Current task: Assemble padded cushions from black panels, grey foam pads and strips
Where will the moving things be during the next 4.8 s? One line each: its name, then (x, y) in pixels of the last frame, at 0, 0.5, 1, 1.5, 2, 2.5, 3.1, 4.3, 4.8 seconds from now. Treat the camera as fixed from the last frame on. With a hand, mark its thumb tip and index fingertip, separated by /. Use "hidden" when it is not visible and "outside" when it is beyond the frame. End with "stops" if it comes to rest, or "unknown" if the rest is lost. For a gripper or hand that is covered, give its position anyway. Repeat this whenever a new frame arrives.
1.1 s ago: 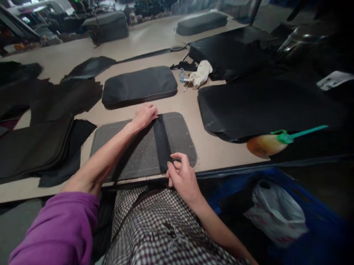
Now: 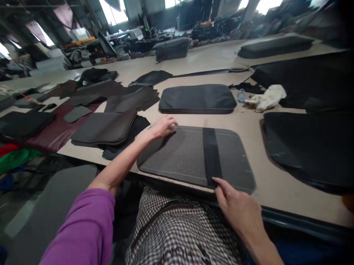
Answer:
black fabric strip: hidden (139, 123) (134, 123) (155, 187) (171, 206) (162, 161) (165, 145) (161, 149) (165, 151)
left hand: (173, 129)/(177, 127) (137, 131)/(135, 135) (128, 122)/(128, 122) (141, 182)/(142, 178) (148, 172)/(152, 169) (160, 138)/(159, 141) (171, 125)/(168, 126) (170, 131)/(168, 130) (169, 133)/(169, 131)
right hand: (220, 188)/(216, 181) (222, 188)/(216, 179) (212, 187)/(205, 175) (163, 179)/(156, 177) (161, 176)/(157, 180) (167, 169)/(168, 158) (166, 158)/(165, 157) (163, 167)/(163, 168) (164, 175)/(163, 175)

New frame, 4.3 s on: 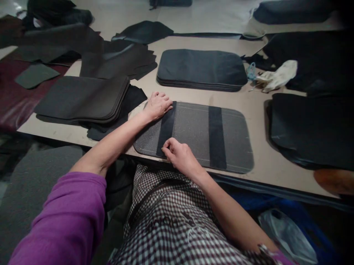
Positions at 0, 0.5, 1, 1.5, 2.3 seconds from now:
black fabric strip: (166, 129) (171, 131) (186, 133) stops
left hand: (171, 107)/(169, 106) (171, 109)/(169, 107) (173, 100)/(171, 97) (232, 117)/(230, 113) outside/(320, 110)
right hand: (165, 149)/(165, 150) (167, 157)/(165, 157) (289, 151)/(298, 130) (315, 139)/(305, 134) (338, 122)/(318, 128)

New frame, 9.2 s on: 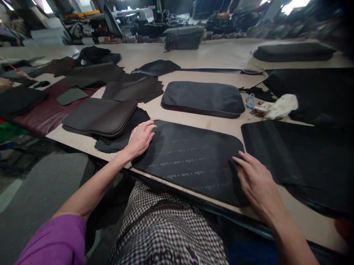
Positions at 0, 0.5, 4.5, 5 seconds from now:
black lining panel with printed lettering: (191, 160) (189, 158) (201, 167) (201, 167)
plain black rounded panel: (101, 116) (101, 116) hidden (181, 152)
left hand: (153, 134)/(156, 128) (164, 140)/(166, 128) unknown
right hand: (239, 169)/(232, 159) (206, 167)/(209, 152) (251, 146)/(234, 136) (247, 162)/(239, 159)

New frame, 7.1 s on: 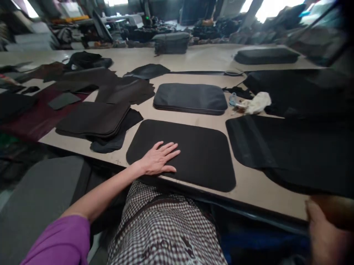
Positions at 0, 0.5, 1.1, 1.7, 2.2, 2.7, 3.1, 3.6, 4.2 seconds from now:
glue bottle with green nozzle: hidden hidden (205, 143) (153, 142) (150, 139) (160, 119) (204, 124) (261, 142) (285, 193)
left hand: (176, 171)/(180, 152) (177, 172)/(180, 152) (179, 167)/(181, 149) (178, 165)/(179, 150) stops

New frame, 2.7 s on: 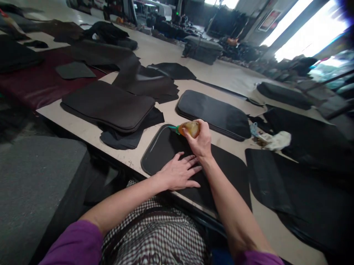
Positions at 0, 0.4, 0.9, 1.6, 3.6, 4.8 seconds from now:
glue bottle with green nozzle: (189, 130) (237, 150) (299, 191) (325, 260) (227, 202) hidden
right hand: (185, 129)/(193, 123) (234, 148)/(244, 143) (295, 187)/(307, 184) (328, 258)/(322, 244) (225, 205)/(230, 188) unknown

